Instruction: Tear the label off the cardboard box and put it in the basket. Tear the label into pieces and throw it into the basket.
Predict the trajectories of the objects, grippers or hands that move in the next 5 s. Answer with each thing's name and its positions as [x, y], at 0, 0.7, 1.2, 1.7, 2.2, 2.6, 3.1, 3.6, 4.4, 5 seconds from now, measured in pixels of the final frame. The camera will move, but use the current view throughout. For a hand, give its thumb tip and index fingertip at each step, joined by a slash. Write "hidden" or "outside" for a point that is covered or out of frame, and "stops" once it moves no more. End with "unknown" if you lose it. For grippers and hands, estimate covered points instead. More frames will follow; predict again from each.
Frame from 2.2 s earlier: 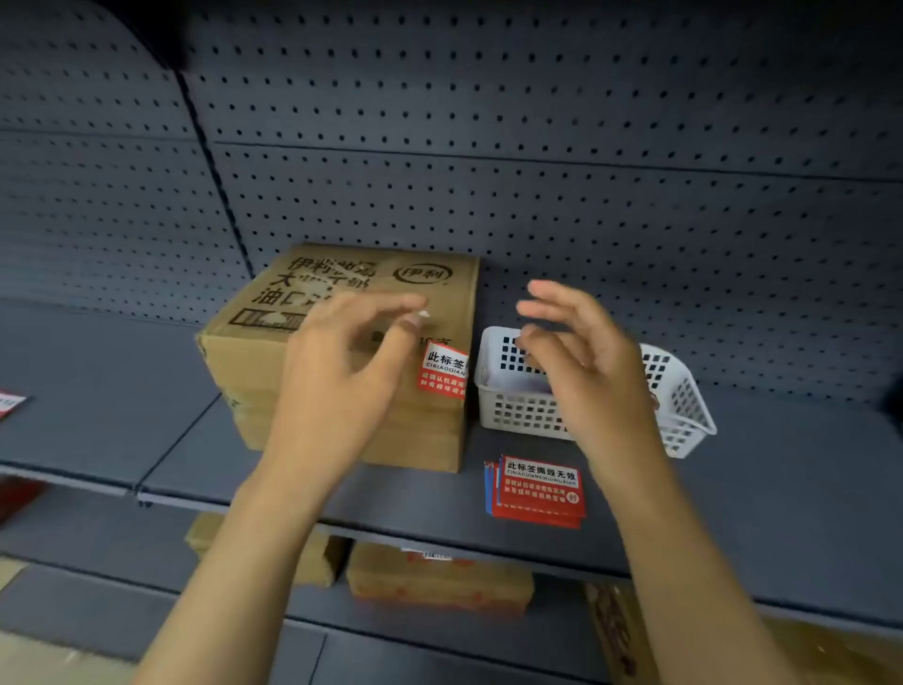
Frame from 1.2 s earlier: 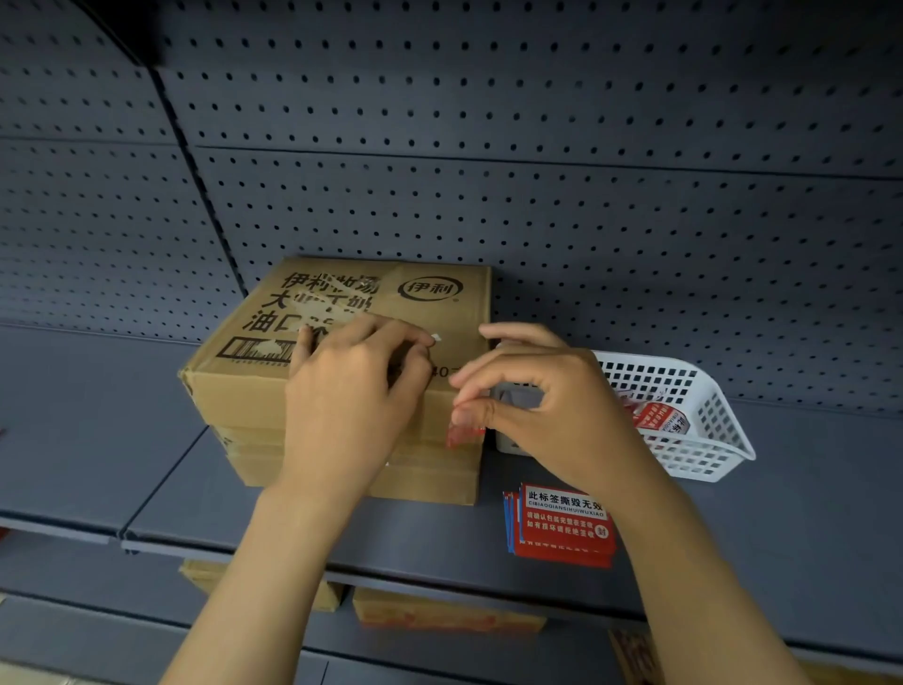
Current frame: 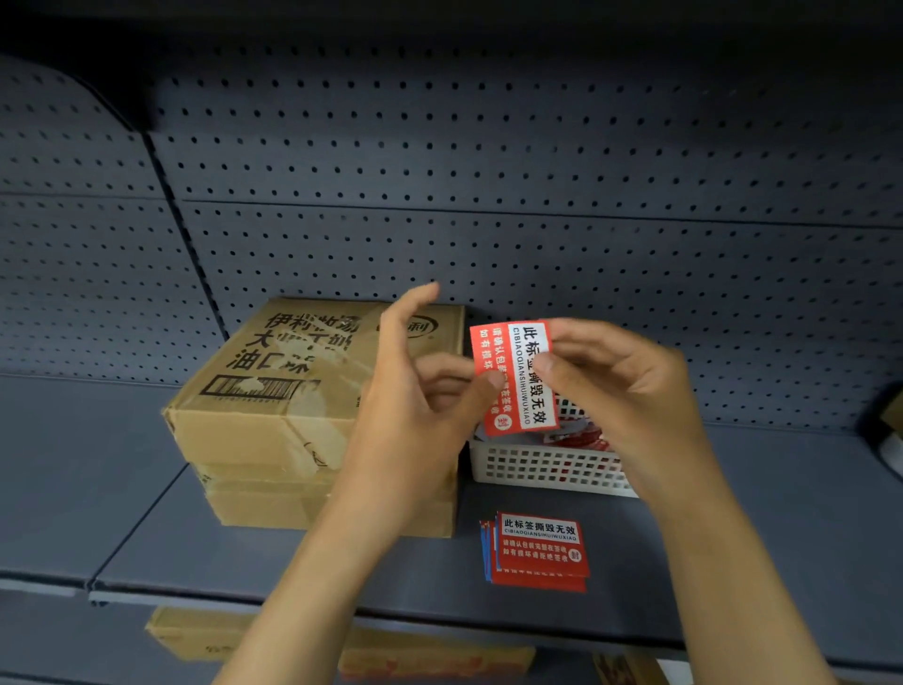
red and white seal label: [514, 377] [523, 363] [559, 387] [563, 365] [551, 377] [600, 333] [577, 418] [580, 436] hidden hidden
red and white seal label: [540, 544] [540, 544] [540, 544] [540, 544] [540, 544] [540, 544] [540, 544] [540, 544] [563, 549] [564, 522]
left hand: [497, 380]/[442, 296] [510, 360]/[524, 335] [561, 361]/[562, 352] [554, 355]/[548, 314] [546, 360]/[547, 364] [524, 344]/[530, 301] [512, 371]/[545, 348] [486, 371]/[538, 349] [549, 517]/[573, 493] [557, 511]/[559, 478]
right hand: [538, 361]/[537, 326] [548, 359]/[544, 336] [565, 356]/[557, 335] [566, 376]/[559, 344] [556, 375]/[570, 377] [592, 373]/[592, 374] [588, 403]/[583, 394] [615, 390]/[597, 378] [565, 521]/[554, 499] [591, 514]/[597, 512]

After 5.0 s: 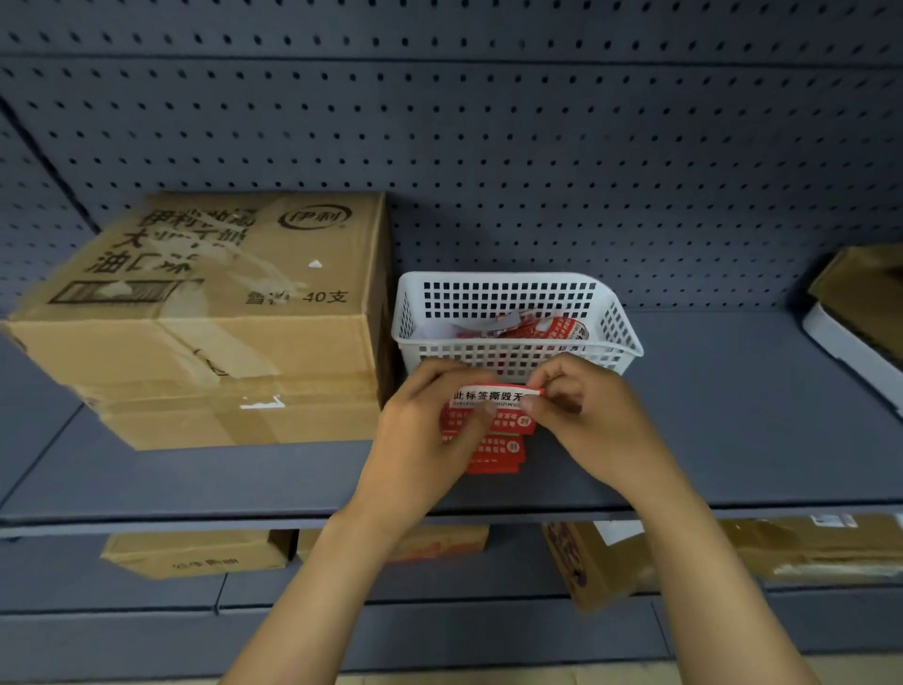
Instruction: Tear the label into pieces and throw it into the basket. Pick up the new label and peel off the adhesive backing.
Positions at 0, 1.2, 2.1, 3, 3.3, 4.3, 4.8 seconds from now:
red and white seal label: [491, 410] [393, 162] [359, 124] [415, 197] [429, 201] [673, 157] [817, 146]
white label backing paper: hidden hidden hidden [441, 269] [448, 276] [509, 207] hidden
left hand: [486, 400]/[488, 368] [415, 215]/[377, 102] [396, 189]/[425, 191] [448, 207]/[459, 228] [453, 207]/[463, 229] [419, 197]/[435, 220] [466, 225]/[458, 255]
right hand: [522, 400]/[528, 398] [432, 195]/[429, 168] [435, 212]/[420, 167] [460, 217]/[472, 153] [476, 223]/[481, 163] [745, 189]/[827, 146] [831, 180]/outside

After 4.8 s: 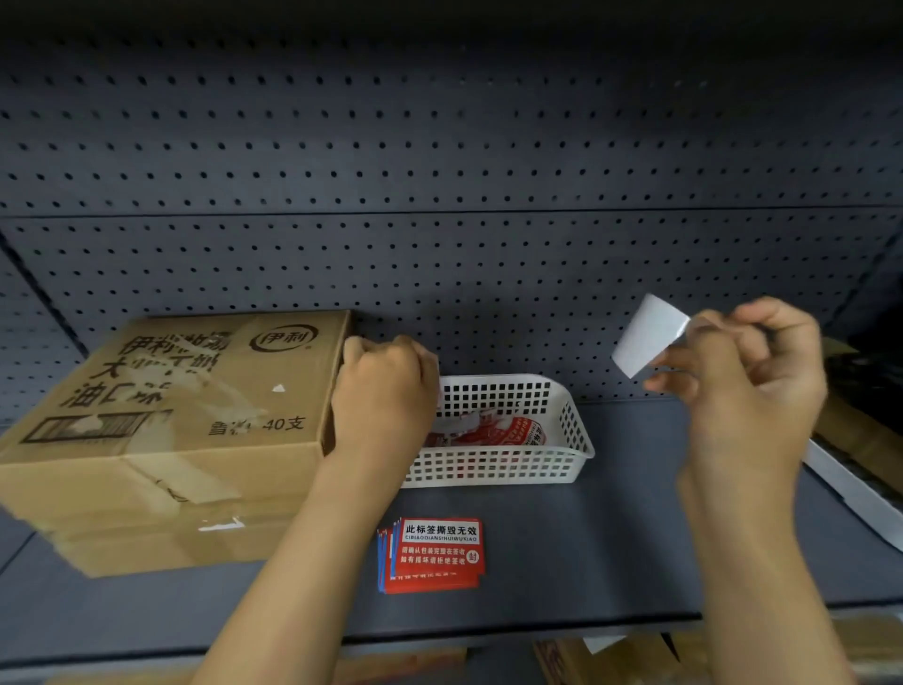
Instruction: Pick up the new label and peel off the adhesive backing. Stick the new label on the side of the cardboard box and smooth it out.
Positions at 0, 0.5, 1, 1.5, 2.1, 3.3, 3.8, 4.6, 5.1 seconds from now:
red and white seal label: [649, 336] [582, 359] [415, 415] [145, 539] [153, 547] [164, 518] [153, 521] [161, 516] [162, 517]
left hand: [416, 348]/[412, 371] [512, 358]/[519, 332] [389, 400]/[411, 372] [95, 518]/[108, 488] [111, 542]/[110, 529] [126, 511]/[77, 497] [128, 494]/[75, 437] [148, 513]/[80, 434] [156, 532]/[83, 437]
right hand: [701, 328]/[743, 315] [615, 342]/[644, 326] [469, 374]/[455, 373] [194, 533]/[207, 542] [192, 535]/[212, 541] [200, 503]/[238, 522] [153, 498]/[222, 548] [146, 514]/[212, 550] [163, 523]/[225, 566]

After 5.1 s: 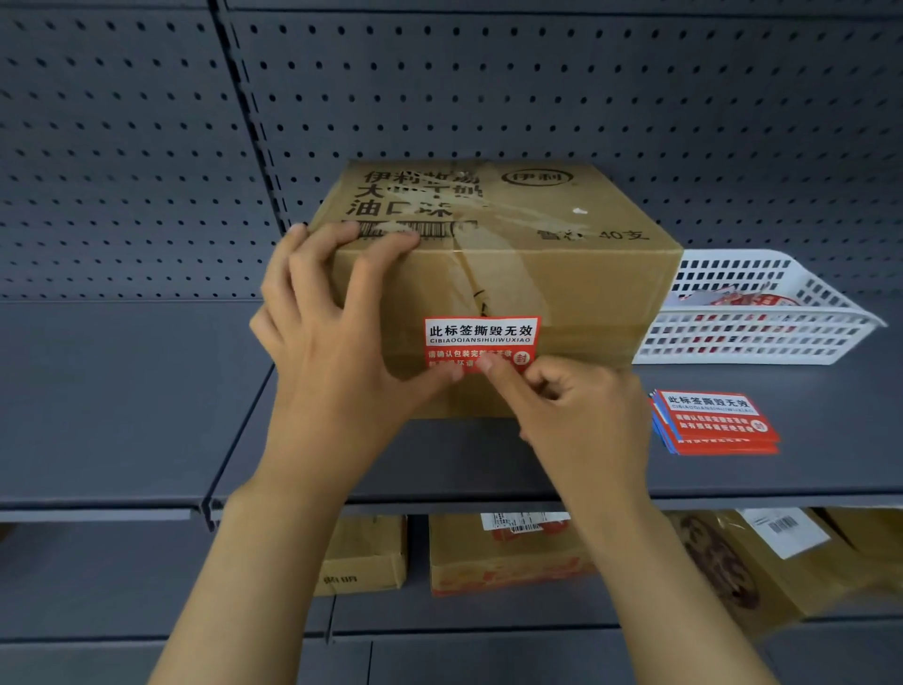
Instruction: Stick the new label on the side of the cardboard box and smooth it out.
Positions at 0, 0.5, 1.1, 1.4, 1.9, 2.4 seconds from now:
left hand: [469, 364]/[404, 242] [451, 378]/[400, 243] [434, 373]/[398, 244] [409, 379]/[396, 242] [451, 322]/[404, 236] [380, 341]/[387, 232]
right hand: [485, 350]/[527, 411] [493, 357]/[533, 416] [521, 365]/[559, 419] [545, 364]/[577, 424] [487, 329]/[538, 387] [568, 342]/[605, 407]

